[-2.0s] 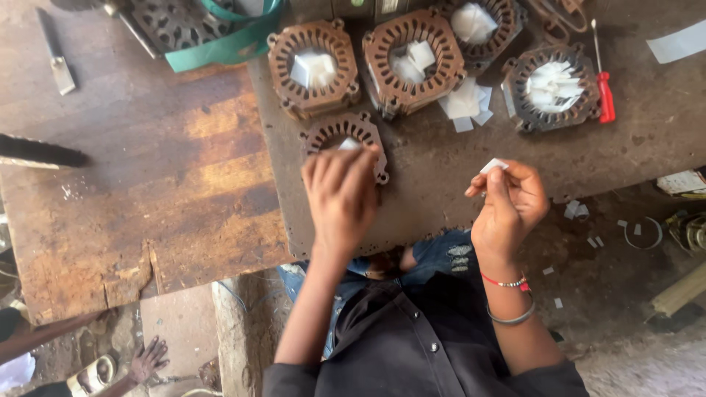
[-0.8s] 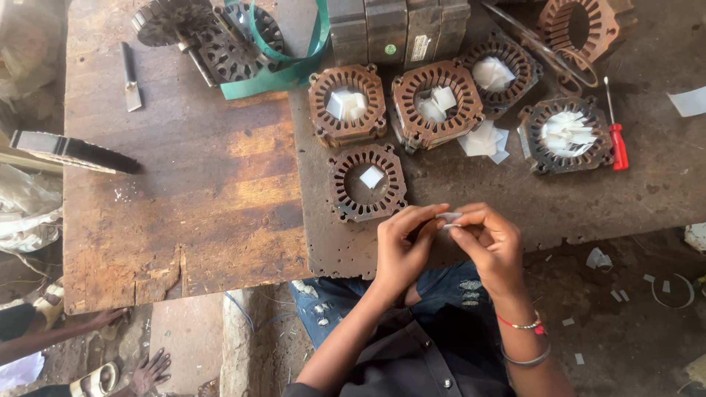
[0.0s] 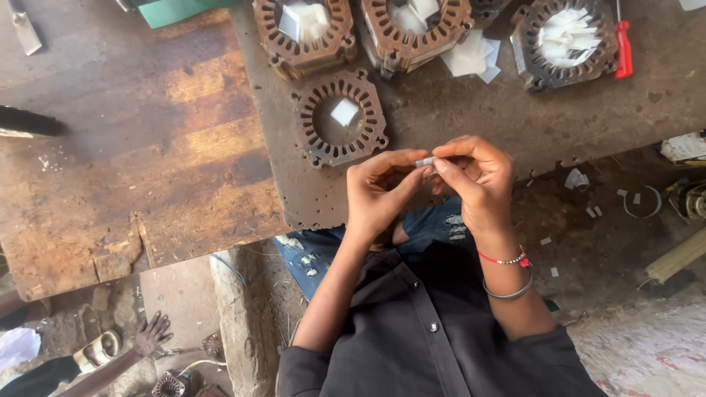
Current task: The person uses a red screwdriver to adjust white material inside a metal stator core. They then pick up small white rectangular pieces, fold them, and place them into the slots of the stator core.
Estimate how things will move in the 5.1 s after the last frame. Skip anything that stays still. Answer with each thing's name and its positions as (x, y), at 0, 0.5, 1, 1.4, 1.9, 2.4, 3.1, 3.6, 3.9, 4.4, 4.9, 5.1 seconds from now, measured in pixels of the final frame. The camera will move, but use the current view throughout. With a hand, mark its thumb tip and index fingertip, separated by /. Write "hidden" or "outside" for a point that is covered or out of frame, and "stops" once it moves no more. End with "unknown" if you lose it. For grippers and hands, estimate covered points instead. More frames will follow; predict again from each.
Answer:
small folded white template piece: (429, 161) (435, 162) (437, 178) hidden hidden hidden (488, 133) (498, 131) (496, 129) (496, 131) (448, 169) (453, 176)
white rectangular insulation piece: (425, 162) (430, 163) (434, 180) (432, 176) (441, 183) (434, 179) (372, 125) (349, 117) stops
white rectangular insulation piece: hidden hidden hidden hidden hidden hidden hidden hidden (443, 68) (426, 183) (438, 170) (427, 167)
left hand: (421, 173)/(421, 154) (416, 170)/(420, 154) (424, 188)/(428, 168) (417, 177)/(415, 167) (428, 186)/(424, 174) (427, 186)/(426, 177) (356, 144)/(359, 129) (412, 154)/(434, 111) (459, 115)/(437, 81) (427, 215)/(423, 196) (425, 169)/(421, 159) (415, 170)/(412, 159)
right hand: (441, 161)/(440, 154) (434, 162)/(434, 157) (443, 169)/(445, 169) (455, 171)/(439, 176) (460, 184)/(448, 182) (445, 182)/(445, 182) (485, 135)/(488, 132) (498, 134)/(505, 127) (496, 134)/(501, 127) (497, 139)/(510, 125) (446, 171)/(451, 165) (453, 178)/(455, 175)

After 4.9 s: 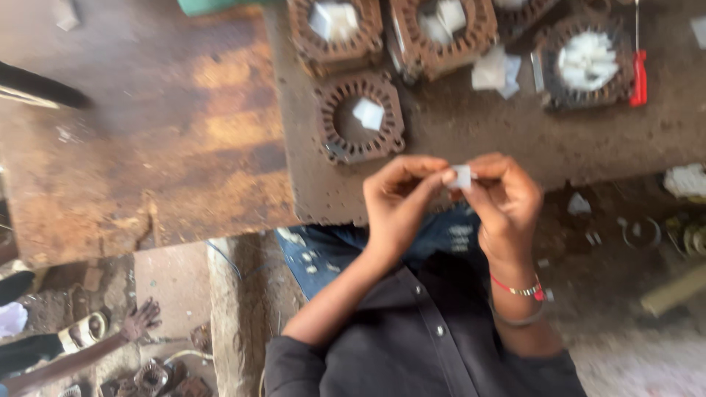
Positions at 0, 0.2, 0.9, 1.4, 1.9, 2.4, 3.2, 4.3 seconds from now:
small folded white template piece: (468, 176) (474, 183) (458, 188) (462, 183) (461, 188) (455, 207) hidden (520, 148)
white rectangular insulation piece: (458, 176) (448, 172) (452, 193) (455, 191) (455, 196) (451, 209) (451, 194) (364, 105)
left hand: (444, 174)/(441, 164) (435, 174)/(433, 163) (442, 191)/(447, 175) (444, 195)/(447, 175) (441, 198)/(445, 181) (443, 218)/(445, 202) (444, 201)/(442, 192) (440, 140)/(470, 97)
right hand: (466, 178)/(471, 173) (474, 185)/(476, 183) (462, 197)/(462, 174) (464, 189)/(465, 176) (463, 194)/(462, 183) (455, 203)/(459, 202) (459, 189)/(455, 191) (525, 149)/(528, 143)

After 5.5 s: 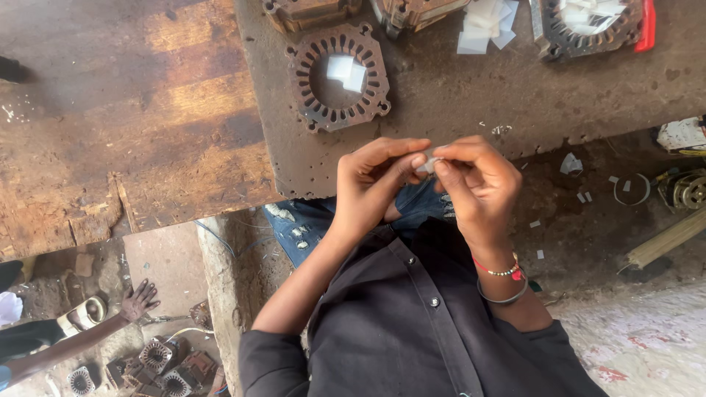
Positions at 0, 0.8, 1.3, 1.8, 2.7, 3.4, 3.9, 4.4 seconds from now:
small folded white template piece: (434, 163) (446, 164) (444, 169) hidden hidden (499, 102) (500, 103) (440, 162)
white rectangular insulation piece: (426, 165) (438, 170) (436, 176) (431, 188) (423, 153) (332, 68) stops
white rectangular insulation piece: (472, 42) (472, 42) (472, 42) (472, 42) (472, 42) (469, 42) (426, 160) (432, 159)
left hand: (421, 162)/(428, 143) (421, 178)/(424, 160) (420, 184)/(423, 166) (426, 197)/(425, 184) (403, 165)/(400, 150) (456, 92)/(461, 44) (407, 189)/(425, 166) (422, 172)/(428, 145)
right hand: (440, 162)/(442, 152) (443, 168)/(445, 154) (443, 173)/(440, 159) (440, 187)/(439, 181) (439, 152)/(438, 147) (500, 105)/(508, 100) (499, 107)/(505, 100) (436, 171)/(442, 154)

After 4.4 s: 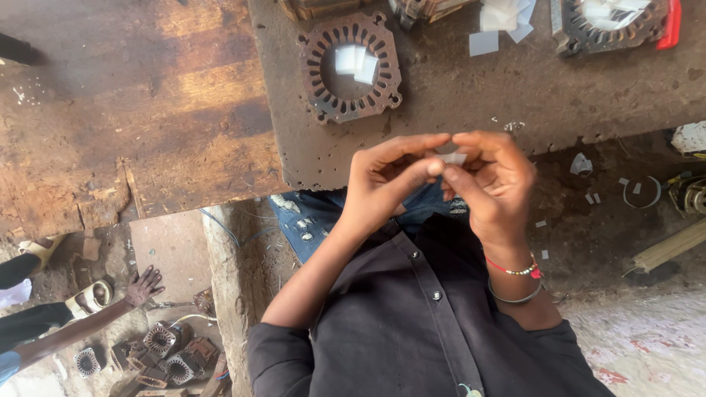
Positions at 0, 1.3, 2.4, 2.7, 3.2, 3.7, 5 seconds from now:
small folded white template piece: (453, 159) hidden (517, 111) (514, 119) (449, 165) (445, 171) hidden
white rectangular insulation piece: (447, 156) (449, 188) (343, 61) stops
white rectangular insulation piece: (483, 43) (483, 43) (483, 43) (469, 65) (432, 173) (433, 177) (445, 179)
left hand: (435, 168)/(442, 140) (431, 191)/(430, 177) (399, 105)/(425, 72) (466, 120)/(465, 85) (409, 183)/(426, 165) (429, 187)/(430, 162) (428, 186)/(432, 169)
right hand: (449, 167)/(455, 150) (476, 177)/(454, 177) (522, 114)/(525, 110) (517, 119)/(519, 114) (459, 172)/(462, 170) (449, 172)/(453, 162) (448, 182)/(449, 170)

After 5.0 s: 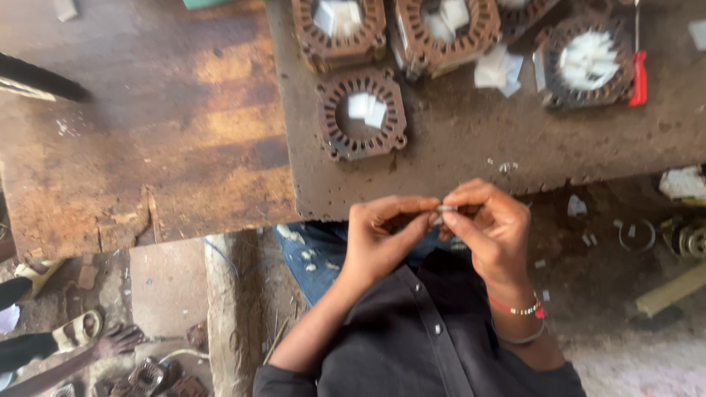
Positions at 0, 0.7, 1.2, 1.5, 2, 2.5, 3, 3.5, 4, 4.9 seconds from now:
small folded white template piece: hidden hidden hidden hidden (525, 142) (530, 144) (491, 170) (446, 196) (448, 199) (474, 177)
white rectangular insulation piece: (445, 210) (443, 208) (436, 209) (428, 193) (364, 101) stops
white rectangular insulation piece: hidden hidden hidden hidden hidden hidden (432, 193) (438, 198) (442, 204) (440, 215)
left hand: (430, 216)/(433, 201) (427, 218)/(428, 202) (424, 215)/(424, 205) (419, 203)/(415, 182) (355, 118)/(359, 104) (496, 135)/(495, 119) (412, 203)/(433, 188) (429, 208)/(428, 192) (428, 212)/(430, 198) (425, 217)/(427, 207)
right hand: (448, 213)/(449, 202) (448, 213)/(446, 209) (446, 209)/(441, 205) (437, 197)/(432, 187) (534, 142)/(535, 138) (536, 144)/(538, 138) (497, 169)/(499, 168) (447, 199)/(447, 188) (446, 202)/(446, 192) (451, 209)/(443, 208)

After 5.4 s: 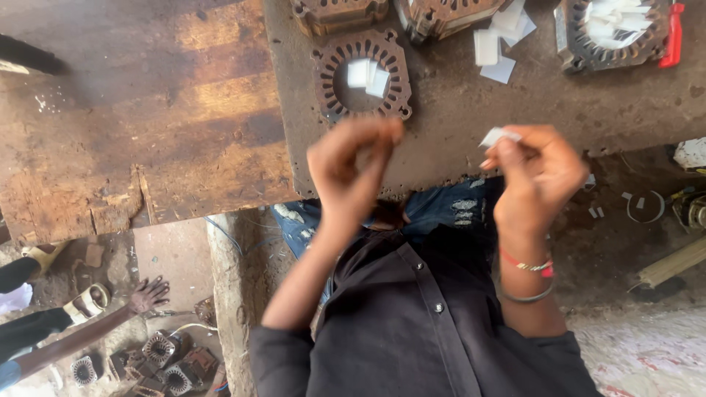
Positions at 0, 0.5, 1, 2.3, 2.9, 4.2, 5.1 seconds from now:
small folded white template piece: (499, 137) (512, 118) (511, 122) (454, 177) (451, 182) hidden (513, 117)
white rectangular insulation piece: (395, 130) (358, 70) (357, 70) (357, 70) (357, 70) (357, 70) hidden
white rectangular insulation piece: (498, 69) (498, 69) (498, 69) (443, 185) (444, 192) (447, 190) (359, 57)
left hand: (395, 131)/(399, 121) (351, 88)/(359, 71) (449, 122)/(474, 74) (434, 188)/(439, 167) (435, 192)/(440, 174) (436, 196)/(437, 183) (382, 92)/(396, 59)
right hand: (500, 135)/(503, 129) (518, 119)/(515, 109) (521, 123)/(521, 116) (457, 180)/(458, 168) (456, 183)/(460, 176) (454, 184)/(450, 184) (519, 116)/(522, 111)

